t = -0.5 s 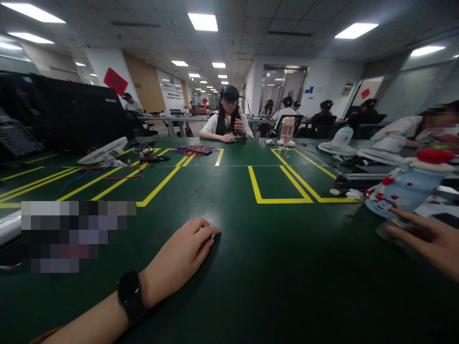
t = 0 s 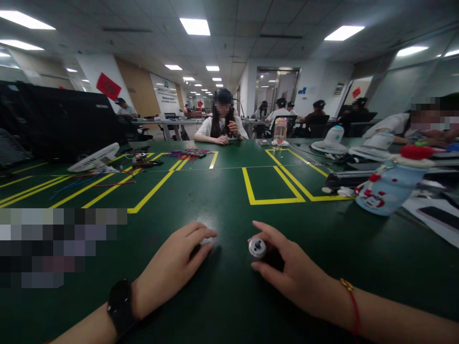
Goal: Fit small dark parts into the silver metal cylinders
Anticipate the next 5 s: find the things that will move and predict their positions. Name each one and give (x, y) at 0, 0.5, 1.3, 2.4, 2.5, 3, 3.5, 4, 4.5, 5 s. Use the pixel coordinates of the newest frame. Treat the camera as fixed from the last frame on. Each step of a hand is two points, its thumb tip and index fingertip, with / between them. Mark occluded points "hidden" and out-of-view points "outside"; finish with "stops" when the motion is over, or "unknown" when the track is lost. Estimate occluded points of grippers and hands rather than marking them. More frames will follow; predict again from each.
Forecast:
silver metal cylinder: (257, 249) (262, 253) hidden (351, 226) (351, 226) (351, 226) (253, 257) (259, 258) (378, 226) (382, 230)
small dark ring-shaped part: (257, 246) (253, 253) (245, 264) hidden hidden hidden (255, 249) (248, 257) (241, 265) hidden
left hand: (212, 244)/(222, 238) (247, 254)/(252, 255) (199, 248)/(205, 241) (197, 250)/(205, 243) (196, 250)/(205, 243) (197, 248)/(205, 244) (247, 251)/(255, 245) (245, 268)/(251, 264) (203, 257)/(211, 244) (202, 255)/(210, 248)
right hand: (258, 268)/(252, 227) (262, 273)/(255, 242) (320, 242)/(319, 210) unknown

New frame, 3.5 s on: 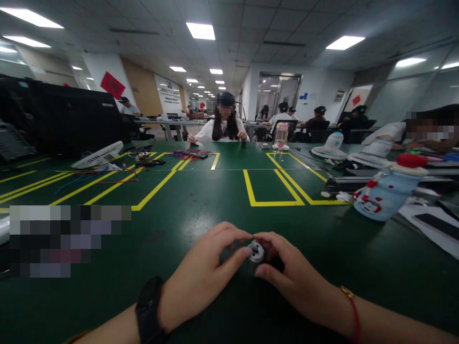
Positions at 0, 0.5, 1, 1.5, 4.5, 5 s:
silver metal cylinder: (256, 252) (260, 254) (373, 231) (376, 233) (376, 233) (299, 241)
small dark ring-shaped part: (255, 248) (248, 255) (241, 262) stops
left hand: (248, 249)/(256, 244) (245, 267)/(251, 263) (205, 255)/(212, 243) (204, 253)/(212, 246) (208, 251)/(214, 250) (208, 251)/(214, 252)
right hand: (255, 267)/(250, 243) (261, 272)/(255, 248) (364, 235)/(376, 221) (274, 248)/(270, 247) unknown

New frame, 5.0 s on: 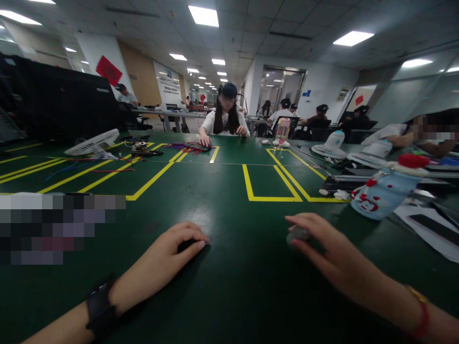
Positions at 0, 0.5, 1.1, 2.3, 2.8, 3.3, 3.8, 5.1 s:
silver metal cylinder: (298, 237) (250, 247) (279, 238) (364, 231) (364, 231) (307, 237) (248, 243) (371, 235)
small dark ring-shaped part: hidden hidden (237, 254) hidden hidden hidden (247, 239) (237, 253)
left hand: (205, 243)/(211, 245) (247, 241)/(254, 240) (224, 252)/(234, 237) (186, 243)/(194, 242) (185, 243)/(191, 242) (185, 245)/(191, 243) (189, 245)/(195, 241) (187, 236)/(193, 231)
right hand: (304, 243)/(289, 220) (249, 270)/(248, 236) (281, 252)/(278, 225) unknown

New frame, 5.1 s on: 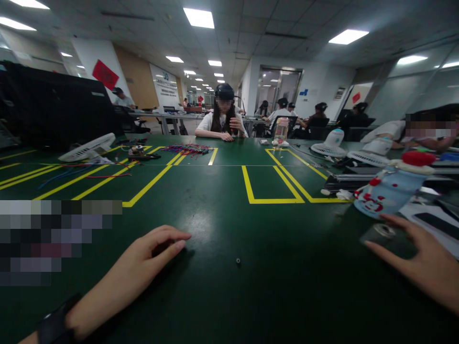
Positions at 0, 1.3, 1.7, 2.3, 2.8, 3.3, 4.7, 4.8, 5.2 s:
silver metal cylinder: (378, 236) (378, 236) (291, 237) (252, 248) (257, 246) (368, 233) (366, 234) (366, 234) (354, 230)
left hand: (185, 244)/(192, 238) (192, 246)/(199, 247) (193, 248)/(199, 248) (249, 239)/(255, 243) (243, 257)/(247, 250) (191, 244)/(197, 238) (196, 246)/(201, 248) stops
right hand: (373, 244)/(379, 218) (389, 234)/(386, 215) (298, 244)/(289, 220) (251, 266)/(247, 239) (262, 260)/(256, 226) (370, 242)/(372, 219) unknown

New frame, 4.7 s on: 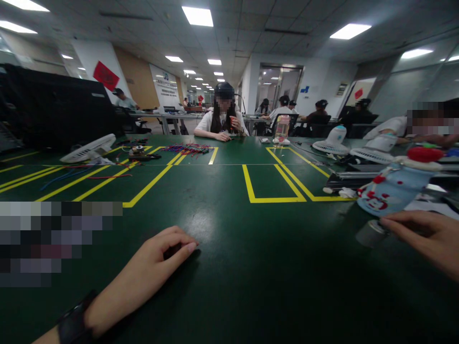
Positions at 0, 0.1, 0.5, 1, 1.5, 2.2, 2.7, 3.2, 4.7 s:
silver metal cylinder: (371, 233) (371, 233) (358, 229) (247, 258) (257, 257) (377, 236) (377, 236) (377, 236) (262, 253)
small dark ring-shaped part: hidden hidden hidden (249, 249) (246, 255) (242, 265) hidden hidden hidden
left hand: (197, 246)/(201, 248) (197, 246)/(201, 248) (198, 247)/(201, 251) (214, 245)/(220, 243) (236, 243)/(239, 249) (199, 246)/(204, 245) (196, 248)/(203, 242) (198, 248)/(204, 239) (244, 253)/(248, 253)

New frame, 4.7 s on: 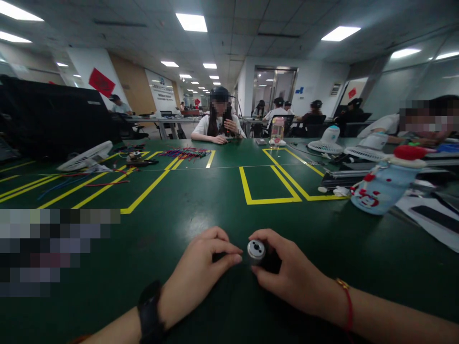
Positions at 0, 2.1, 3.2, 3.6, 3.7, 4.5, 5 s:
silver metal cylinder: (255, 252) (367, 234) (244, 252) (282, 237) (333, 225) (368, 232) (368, 232)
small dark ring-shaped part: hidden hidden (239, 235) (239, 263) (239, 263) hidden hidden
left hand: (239, 254)/(243, 253) (195, 244)/(199, 239) (238, 237)/(242, 237) (233, 258)/(239, 251) (219, 248)/(226, 240) (196, 245)/(203, 240) (197, 246)/(204, 242)
right hand: (260, 270)/(251, 244) (385, 230)/(374, 220) (249, 270)/(242, 245) (289, 246)/(286, 223) (323, 235)/(324, 214) (259, 254)/(253, 252) (376, 223)/(375, 221)

